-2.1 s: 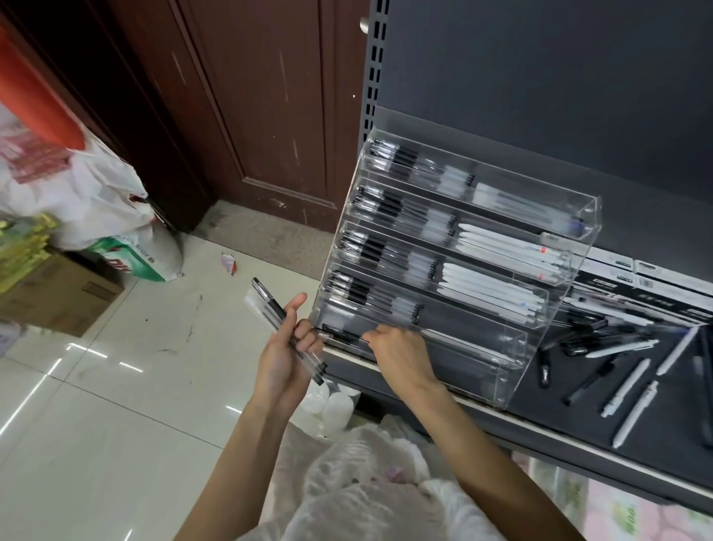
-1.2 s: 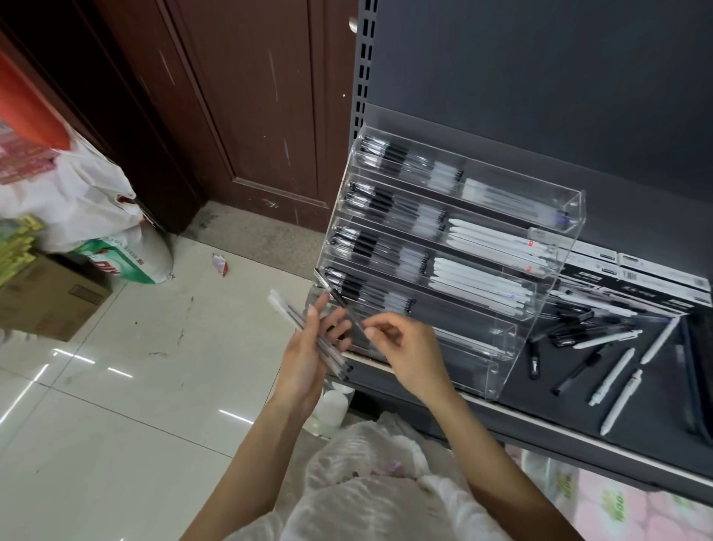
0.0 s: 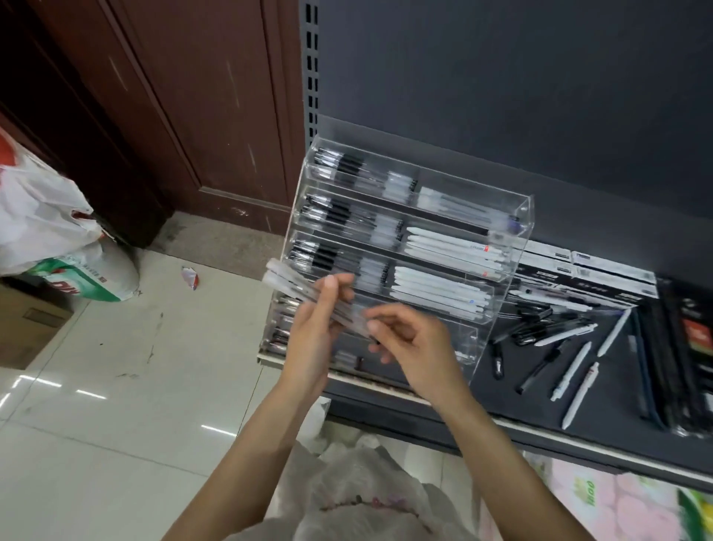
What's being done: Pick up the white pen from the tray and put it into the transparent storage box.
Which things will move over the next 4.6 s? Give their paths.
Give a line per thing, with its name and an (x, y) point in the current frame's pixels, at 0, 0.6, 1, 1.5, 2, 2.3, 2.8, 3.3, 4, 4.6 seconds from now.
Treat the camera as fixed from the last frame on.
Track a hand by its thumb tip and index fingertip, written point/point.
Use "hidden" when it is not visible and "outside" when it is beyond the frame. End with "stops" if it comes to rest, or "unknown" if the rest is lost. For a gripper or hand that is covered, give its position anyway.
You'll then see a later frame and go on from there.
frosted translucent pen: (319, 293) (479, 191) (469, 195) hidden hidden hidden hidden hidden hidden hidden
frosted translucent pen: (314, 303) (418, 252) (429, 227) (504, 170) (473, 198) (493, 195) hidden hidden hidden hidden
white retractable pen: (565, 335) (565, 335) (565, 335) (565, 335) (565, 335) (565, 335) (565, 335) (579, 335) (580, 342) (610, 352)
white retractable pen: (572, 370) (572, 370) (572, 370) (572, 370) (572, 370) (572, 370) (572, 370) (580, 369) (586, 349) (623, 362)
white pen with orange label: (580, 396) (580, 396) (580, 396) (580, 396) (584, 394) (585, 393) (588, 391) (575, 381) (589, 353) (638, 344)
clear pen with black grip: (539, 369) (539, 369) (539, 369) (539, 369) (539, 369) (539, 369) (539, 369) hidden hidden (579, 398)
left hand: (335, 281)/(358, 281) (442, 250)/(449, 255) (439, 226)/(437, 230) (442, 176)/(431, 157) (441, 194)/(434, 185) (459, 198)/(455, 189) (548, 369)/(550, 335) (582, 406)/(559, 328) (546, 349)/(545, 337) (640, 380)/(648, 373)
right hand: (370, 326)/(362, 317) (524, 200)/(520, 200) (521, 212)/(511, 203) (536, 192)/(534, 184) (508, 201)/(504, 204) (545, 225)/(537, 215) (579, 395)/(580, 377) (576, 388)/(597, 345) (584, 364)/(596, 330) (630, 330)/(621, 311)

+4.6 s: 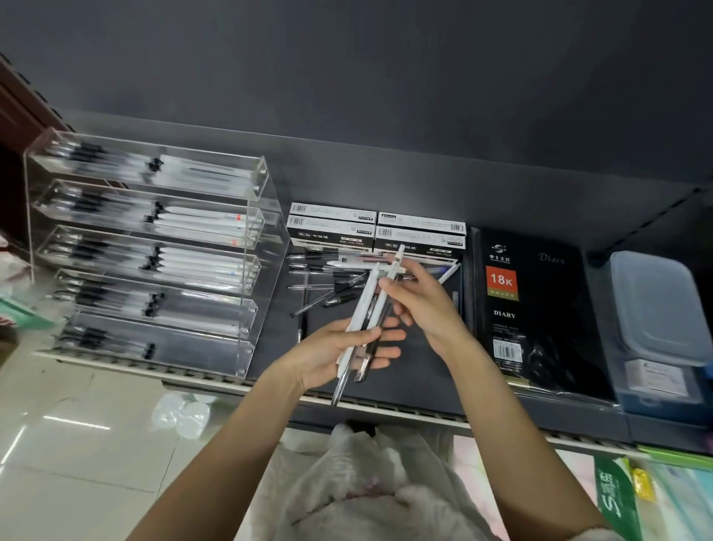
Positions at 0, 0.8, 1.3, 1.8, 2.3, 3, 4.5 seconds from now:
white retractable pen: (362, 307) (358, 309) (358, 298) (361, 308) (353, 309) (343, 280) (317, 319)
white retractable pen: (367, 315) (366, 313) (366, 305) (374, 304) (386, 303) (345, 293) (313, 332)
white pen with orange label: (384, 293) (374, 315) (372, 307) (375, 312) (389, 306) (347, 301) (309, 346)
clear pen with black cap: (368, 351) (363, 357) (367, 354) (364, 363) (358, 361) (359, 364) (400, 289)
clear pen with black grip: (349, 359) (342, 362) (343, 359) (342, 365) (337, 365) hidden (345, 333)
left hand: (381, 330)/(398, 323) (377, 336)/(388, 320) (378, 332)/(388, 316) (378, 343)/(392, 327) (370, 340)/(385, 329) (343, 285)/(377, 294) (338, 308)/(347, 279)
right hand: (378, 281)/(382, 263) (375, 289)/(378, 257) (380, 276)/(378, 274) (385, 284)/(381, 273) (410, 282)/(412, 275) (369, 315)/(373, 316) (411, 298)/(427, 297)

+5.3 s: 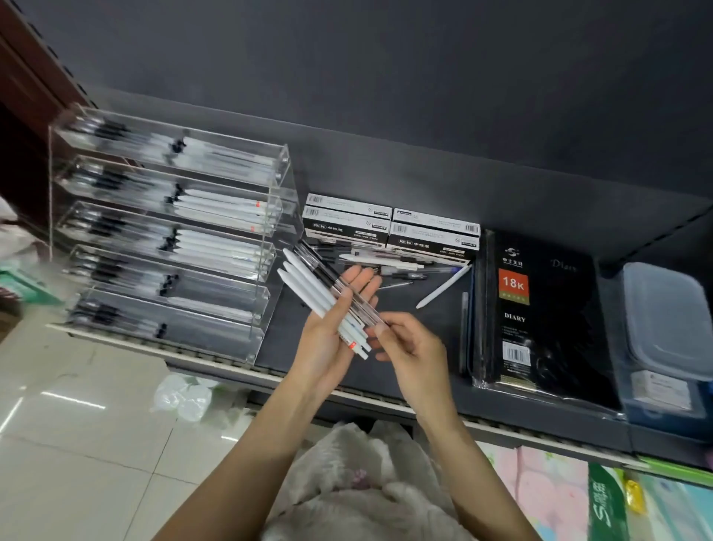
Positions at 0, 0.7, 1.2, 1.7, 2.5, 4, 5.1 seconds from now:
white retractable pen: (323, 292) (97, 280) outside (2, 306) (31, 294) (1, 311) (215, 294)
white retractable pen: (325, 306) (82, 289) outside outside (10, 305) outside (87, 315)
white pen with orange label: (322, 313) (75, 300) outside outside (6, 314) outside (80, 322)
clear pen with black cap: (345, 286) (101, 264) (121, 300) (119, 309) hidden hidden hidden
clear pen with black grip: (334, 292) (86, 276) outside outside (15, 288) (41, 310) hidden
left hand: (351, 289)/(361, 268) (105, 278)/(131, 257) outside/(3, 288) (12, 294)/(19, 278) (26, 288)/(53, 266) outside/(20, 278) (111, 301)/(124, 305)
right hand: (376, 325)/(371, 316) (128, 297)/(130, 289) (150, 326)/(138, 317) (157, 334)/(143, 325) (41, 322)/(44, 307) (34, 313)/(37, 301) (253, 327)/(232, 318)

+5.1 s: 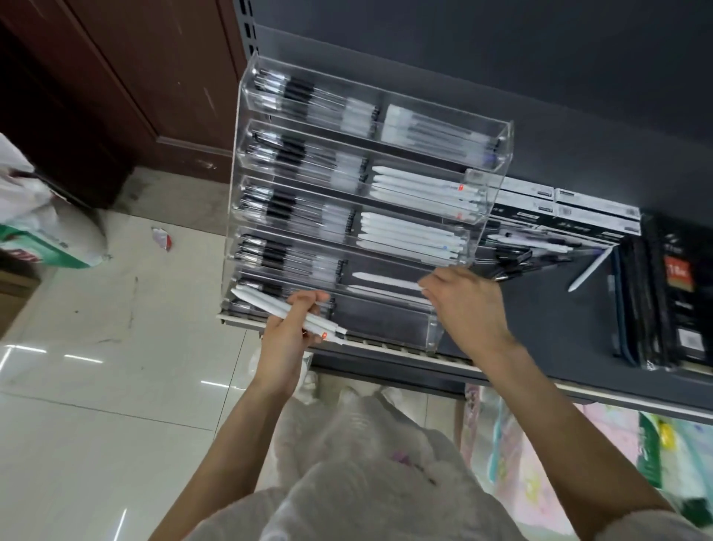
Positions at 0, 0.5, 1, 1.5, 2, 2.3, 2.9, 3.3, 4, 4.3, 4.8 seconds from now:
white retractable pen: (292, 309) (306, 302) (391, 277) (394, 275) (385, 275) (382, 273) hidden hidden hidden hidden hidden
white pen with orange label: (286, 317) (302, 309) (319, 309) (305, 309) (300, 310) (306, 310) (367, 268) (438, 273) (397, 277) (423, 281) hidden
left hand: (312, 294)/(329, 298) (327, 283)/(342, 289) (346, 280)/(362, 294) (329, 280)/(344, 295) (324, 282)/(337, 298) (329, 282)/(345, 295) (395, 244)/(390, 269) (403, 302)/(399, 277) (381, 303)/(391, 283) (402, 297)/(415, 274) (538, 304)/(541, 271)
right hand: (446, 318)/(434, 310) (408, 289)/(402, 294) (426, 288)/(426, 281) (465, 297)/(444, 292) (416, 283)/(410, 285) (421, 290)/(404, 280) (409, 298)/(409, 284) (477, 282)/(479, 277) (444, 315)/(435, 314) (476, 304)/(468, 292) (579, 332)/(585, 312)

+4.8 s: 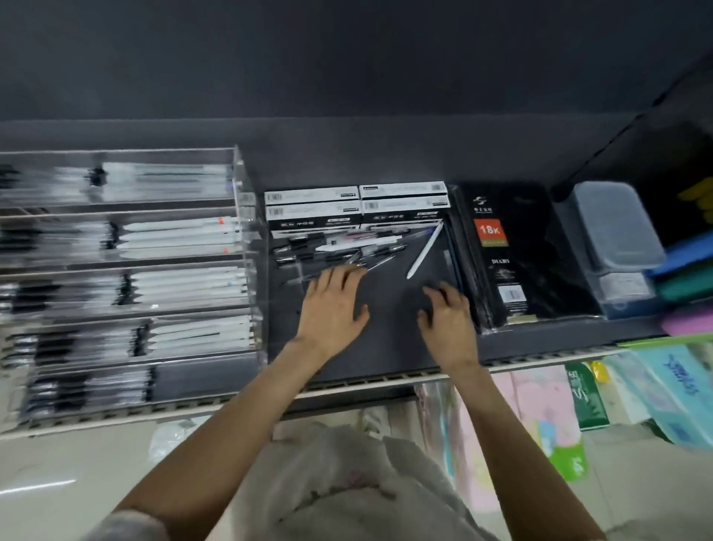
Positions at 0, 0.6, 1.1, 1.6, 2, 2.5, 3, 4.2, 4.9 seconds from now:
frosted pen with blue end: (424, 251) (424, 251) (424, 251) (424, 251) (414, 245) (407, 243) (399, 196) (326, 236) (303, 261)
frosted pen with black end: hidden hidden hidden hidden hidden hidden hidden (333, 224) (313, 247)
white pen with blue label: hidden hidden hidden hidden hidden hidden (410, 181) (317, 223) (345, 266)
white pen with orange label: hidden hidden hidden hidden hidden hidden (385, 247) (345, 273) (313, 300)
clear pen with black cap: hidden hidden hidden hidden hidden hidden (365, 258) (331, 323) (288, 344)
left hand: (364, 305)/(361, 271) (386, 276)/(368, 242) (440, 269)/(450, 255) (399, 288)/(395, 280) (403, 259)/(394, 225) (386, 245)/(384, 245) (403, 208)/(410, 212) (341, 257)/(359, 266) (312, 286)/(327, 279)
right hand: (425, 316)/(427, 294) (424, 312)/(431, 285) (427, 339)/(433, 308) (417, 331)/(413, 298) (427, 274)/(418, 241) (428, 254)/(423, 226) (466, 238)/(473, 212) (370, 272)/(385, 268) (357, 207)/(359, 215)

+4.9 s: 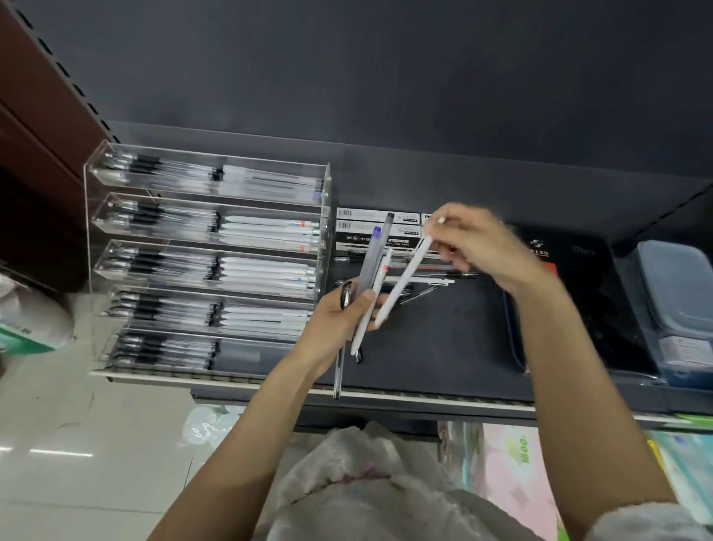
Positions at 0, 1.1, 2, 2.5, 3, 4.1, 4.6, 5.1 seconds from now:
frosted pen with blue end: (367, 268) (352, 256) (389, 268) (445, 228) (454, 250) (435, 274) (180, 320) outside
frosted pen with black end: (379, 257) (360, 256) (399, 268) (436, 223) (425, 256) (381, 285) (237, 315) (158, 292)
white pen with blue label: (405, 277) (383, 260) (401, 304) (398, 322) (390, 255) (345, 279) (198, 335) (123, 298)
white pen with orange label: (371, 303) (374, 264) (391, 311) (391, 328) (391, 272) (341, 276) (192, 339) (111, 301)
clear pen with black cap: (342, 338) (379, 327) (362, 350) (368, 358) (389, 313) (365, 318) (231, 359) (117, 312)
left hand: (373, 290)/(386, 287) (373, 262)/(388, 248) (401, 301)/(412, 294) (402, 313)/(413, 299) (392, 254)/(400, 247) (350, 262)/(355, 247) (186, 313)/(205, 293) (129, 282)/(147, 265)
right hand: (424, 227)/(425, 233) (405, 296)/(409, 293) (386, 242)/(380, 236) (465, 183)/(470, 186) (452, 278)/(459, 275) (414, 320)/(415, 321) (284, 360)/(279, 330) (164, 320)/(165, 307)

